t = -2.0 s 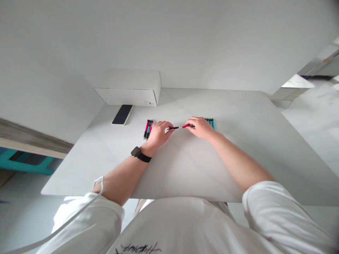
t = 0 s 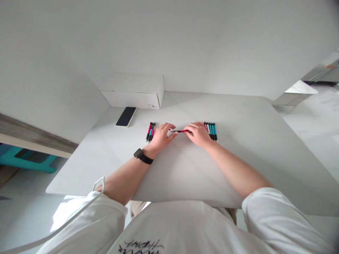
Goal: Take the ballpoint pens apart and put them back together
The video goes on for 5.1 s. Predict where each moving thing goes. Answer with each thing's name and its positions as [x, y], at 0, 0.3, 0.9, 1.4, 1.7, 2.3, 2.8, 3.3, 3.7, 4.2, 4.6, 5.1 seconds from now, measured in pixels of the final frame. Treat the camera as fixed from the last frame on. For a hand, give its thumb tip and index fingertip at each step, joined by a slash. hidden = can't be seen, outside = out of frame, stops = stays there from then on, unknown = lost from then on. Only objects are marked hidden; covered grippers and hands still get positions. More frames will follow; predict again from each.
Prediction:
red and black ballpoint pen: [182, 131] [182, 132] [182, 132] [182, 133] [177, 118] [185, 128] [189, 128] [191, 128] [190, 127] [208, 116] [219, 117] [219, 133]
left hand: [176, 133]/[176, 130] [176, 134]/[176, 132] [176, 133]/[177, 133] [177, 135]/[177, 134] [171, 125]/[174, 126] [183, 136]/[181, 139] [174, 126]/[177, 134] [173, 126]/[173, 139] [173, 127]/[173, 139] [175, 128]/[175, 138] stops
right hand: [185, 132]/[184, 132] [184, 133]/[184, 133] [184, 134]/[183, 133] [184, 134]/[183, 134] [189, 124]/[191, 116] [186, 126]/[185, 120] [189, 124]/[190, 116] [191, 122]/[192, 114] [191, 123]/[192, 115] [209, 111]/[212, 104] [218, 115]/[220, 106] [214, 131]/[214, 125]

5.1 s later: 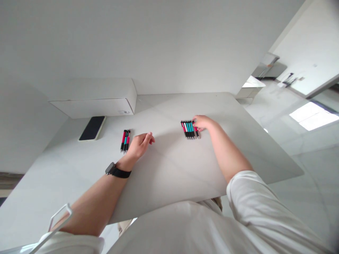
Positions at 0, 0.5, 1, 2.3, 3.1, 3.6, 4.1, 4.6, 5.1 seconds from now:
red and black ballpoint pen: [196, 129] [195, 129] hidden [188, 129] stops
red and black ballpoint pen: [128, 140] [128, 140] hidden [156, 141] [158, 133] stops
left hand: [152, 134]/[154, 143] [152, 134]/[154, 143] [137, 132]/[139, 126] [156, 142]/[158, 134] [151, 136]/[152, 135] [153, 137]/[154, 136] [151, 136]/[154, 136] [154, 138]/[153, 132] [153, 136]/[154, 135]
right hand: [191, 128]/[191, 123] [192, 127]/[191, 123] [177, 126]/[175, 124] [163, 140]/[160, 138] [166, 134]/[165, 133] stops

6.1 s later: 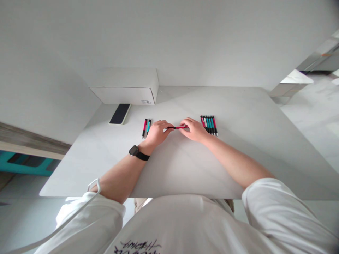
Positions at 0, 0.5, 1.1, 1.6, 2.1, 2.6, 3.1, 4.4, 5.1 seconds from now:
red and black ballpoint pen: [179, 128] [178, 127] [178, 128] [178, 127] [180, 126] [185, 121] [196, 120] [193, 128] [192, 130]
right hand: [182, 129]/[181, 128] [182, 129]/[181, 129] [182, 128]/[182, 128] [182, 129]/[181, 127] [184, 129]/[182, 126] [189, 120]/[189, 116] [197, 117]/[197, 116] [192, 123]/[193, 121] [190, 122]/[189, 121]

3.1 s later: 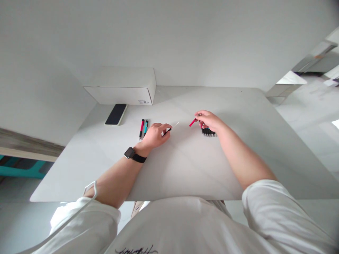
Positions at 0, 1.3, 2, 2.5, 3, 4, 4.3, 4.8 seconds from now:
red and black ballpoint pen: [194, 121] [191, 130] stops
white ink refill: [176, 123] [175, 124] [176, 125] [176, 128] [178, 123] [185, 126] [183, 131] [181, 132]
right hand: [195, 118]/[195, 116] [190, 124]/[191, 122] [188, 123]/[187, 122] [182, 128]/[181, 129] [186, 121]/[186, 123] [186, 115]/[188, 119] [179, 122]/[185, 125] [175, 121]/[176, 122]

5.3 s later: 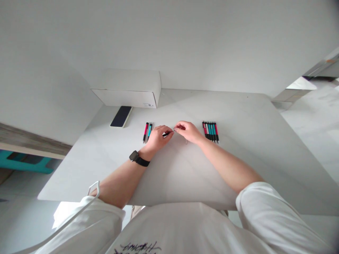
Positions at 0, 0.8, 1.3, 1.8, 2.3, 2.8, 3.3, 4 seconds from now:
black pen grip section: [167, 133] [167, 134] [167, 135] [169, 135] [173, 130] stops
small metal spring: [174, 131] [181, 135] stops
right hand: [175, 129]/[175, 130] [181, 134]/[181, 134] [178, 130]/[179, 134] [175, 133]/[176, 137] [178, 128]/[179, 134] [175, 131]/[176, 129] [177, 128]/[177, 128] [178, 128]/[178, 128]

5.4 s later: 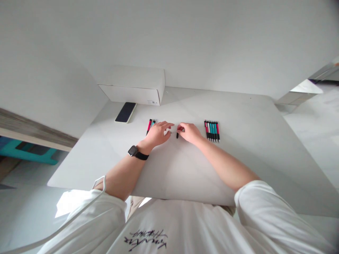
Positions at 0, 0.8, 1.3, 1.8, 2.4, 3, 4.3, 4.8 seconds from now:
black pen grip section: [177, 134] [177, 133] [177, 133] [177, 133] [177, 133] [179, 126] [184, 131] [184, 131]
silver pen tip: [171, 132] [172, 132] [172, 132] [172, 132] [172, 132] [170, 126] [178, 131] [178, 130]
left hand: [169, 132]/[175, 126] [185, 151]/[183, 157] [185, 157]/[184, 161] [185, 159]/[186, 159] [172, 131]/[173, 128] [171, 126]/[172, 125] [179, 131]/[178, 134] [179, 131]/[178, 130]
right hand: [178, 131]/[177, 130] [190, 144]/[188, 143] [189, 153]/[188, 154] [190, 153]/[188, 153] [189, 134]/[185, 133] [182, 128]/[179, 127] [188, 133]/[185, 131] [187, 134]/[186, 127]

